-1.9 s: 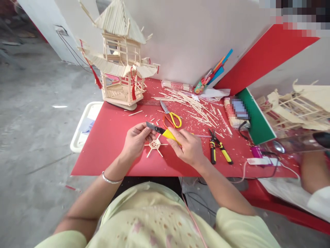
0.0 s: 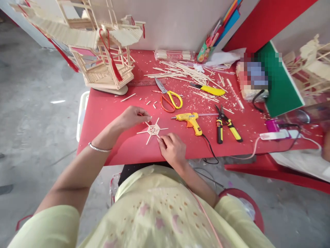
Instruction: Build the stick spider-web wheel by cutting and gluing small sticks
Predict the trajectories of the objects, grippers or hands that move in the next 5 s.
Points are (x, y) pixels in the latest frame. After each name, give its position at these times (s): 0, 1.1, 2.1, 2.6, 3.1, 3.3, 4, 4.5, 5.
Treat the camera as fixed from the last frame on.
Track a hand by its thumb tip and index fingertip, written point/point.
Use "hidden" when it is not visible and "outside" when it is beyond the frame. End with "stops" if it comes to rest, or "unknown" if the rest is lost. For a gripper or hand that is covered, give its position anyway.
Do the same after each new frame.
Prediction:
left hand: (152, 119)/(150, 121) (152, 123)/(151, 126) (149, 124)/(151, 127) stops

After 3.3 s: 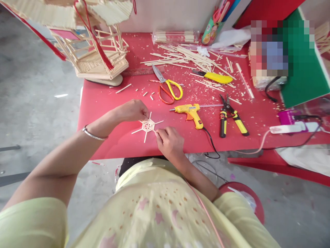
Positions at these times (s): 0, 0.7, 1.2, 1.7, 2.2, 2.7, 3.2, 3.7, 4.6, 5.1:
left hand: (144, 119)/(147, 121) (144, 119)/(147, 121) (144, 119)/(147, 121) (144, 119)/(147, 121) (145, 120)/(147, 121) (145, 119)/(147, 121) (144, 119)/(147, 121) (143, 118)/(146, 120) (144, 89)/(145, 91) (157, 83)/(153, 86)
right hand: (158, 134)/(158, 133) (158, 133)/(158, 133) (158, 133)/(158, 132) (157, 134)/(157, 133) (158, 134)/(157, 133) (157, 134)/(157, 133) (157, 134)/(157, 133) (157, 133)/(157, 132) (159, 113)/(159, 114) (206, 76)/(202, 77)

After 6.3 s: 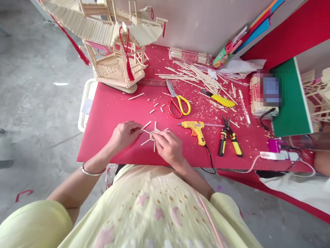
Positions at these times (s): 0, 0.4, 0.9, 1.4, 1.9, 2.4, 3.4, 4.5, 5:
black and yellow snips: (228, 136) (228, 136) (228, 136) (228, 136) (228, 136) (228, 136) (228, 136) (228, 136) (237, 138)
thin wooden stick: (146, 126) (150, 131) (150, 131) (150, 131) (151, 131) (151, 131) (151, 131) (160, 104) (166, 109)
left hand: (141, 130)/(142, 129) (145, 134)/(147, 134) (144, 136)/(145, 136) (145, 135)/(146, 137) (143, 136)/(147, 135) (146, 135)/(146, 136) (146, 134)/(147, 136) (160, 107)/(156, 109) (166, 111)/(161, 114)
right hand: (156, 139)/(151, 136) (161, 138)/(157, 134) (159, 139)/(156, 135) (160, 138)/(156, 135) (160, 138)/(156, 135) (160, 138)/(157, 135) (159, 138)/(156, 135) (211, 115)/(215, 106) (230, 143)/(248, 138)

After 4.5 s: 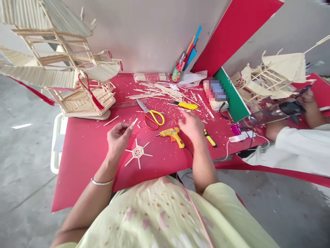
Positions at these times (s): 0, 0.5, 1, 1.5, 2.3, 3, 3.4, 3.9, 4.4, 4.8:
black and yellow snips: (208, 137) (207, 134) (156, 138) (143, 138) (142, 142) (143, 146) (145, 148) (143, 147) (145, 150) (145, 151)
thin wooden stick: (134, 123) (139, 127) (130, 127) (120, 129) (127, 132) (129, 135) (128, 136) (119, 131) (109, 126) (109, 126)
left hand: (134, 125)/(132, 128) (140, 128)/(137, 131) (131, 129)/(129, 132) (123, 129)/(122, 132) (126, 136)/(126, 143) (128, 138)/(130, 142) (131, 137)/(131, 141) (124, 125)/(127, 119) (129, 126)/(134, 129) (130, 134)/(130, 127)
right hand: (180, 121)/(182, 113) (203, 139)/(215, 131) (155, 157)/(145, 145) (149, 151)/(146, 130) (147, 153)/(143, 137) (151, 159)/(143, 140) (151, 167)/(146, 160) (150, 166)/(146, 160) (153, 167)/(148, 162) (154, 169)/(148, 163)

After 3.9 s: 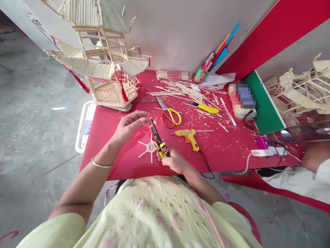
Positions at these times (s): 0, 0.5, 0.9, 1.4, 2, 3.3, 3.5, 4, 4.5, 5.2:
black and yellow snips: (159, 143) (160, 146) (161, 147) (160, 138) (158, 138) (155, 135) (156, 136) (158, 136) (157, 137) (155, 138)
thin wooden stick: (141, 122) (134, 117) stops
short wooden stick segment: (153, 121) (151, 124) (151, 124) (149, 128) (147, 129) (146, 129) (144, 128) (142, 124) (145, 121) (145, 127)
left hand: (145, 118)/(148, 114) (150, 120)/(153, 124) (150, 128)/(150, 121) (154, 129)/(152, 127) (150, 129)/(150, 128) (148, 129)/(148, 128) (146, 126)/(145, 125) (144, 124)/(142, 123) (143, 124)/(144, 121) (145, 127)/(143, 128)
right hand: (164, 162)/(160, 156) (166, 163)/(161, 158) (167, 166)/(161, 159) (164, 152)/(166, 132) (163, 150)/(165, 131) (159, 147)/(162, 129) (161, 149)/(165, 128) (161, 150)/(164, 130) (161, 151)/(163, 131) (158, 149)/(162, 131)

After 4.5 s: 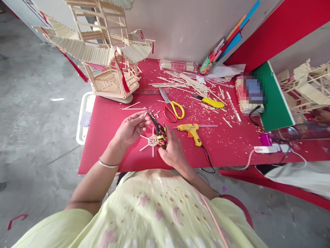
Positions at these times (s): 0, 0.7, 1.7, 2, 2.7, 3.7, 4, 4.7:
black and yellow snips: (159, 131) (157, 132) (154, 129) (154, 130) (229, 131) (225, 138) stops
short wooden stick segment: (147, 114) (147, 120) (146, 120) (146, 121) (152, 121) (150, 135) stops
left hand: (145, 117)/(146, 114) (147, 120)/(144, 121) (148, 120)/(145, 121) (149, 120)/(146, 122) (154, 122)/(153, 123) (150, 135)/(149, 137) (150, 135)/(149, 137) (152, 136)/(148, 139)
right hand: (163, 145)/(165, 125) (160, 143)/(164, 125) (156, 142)/(161, 122) (156, 141)/(160, 124) (217, 138)/(238, 133) (190, 136)/(190, 133) (185, 137)/(186, 130) (164, 145)/(160, 143)

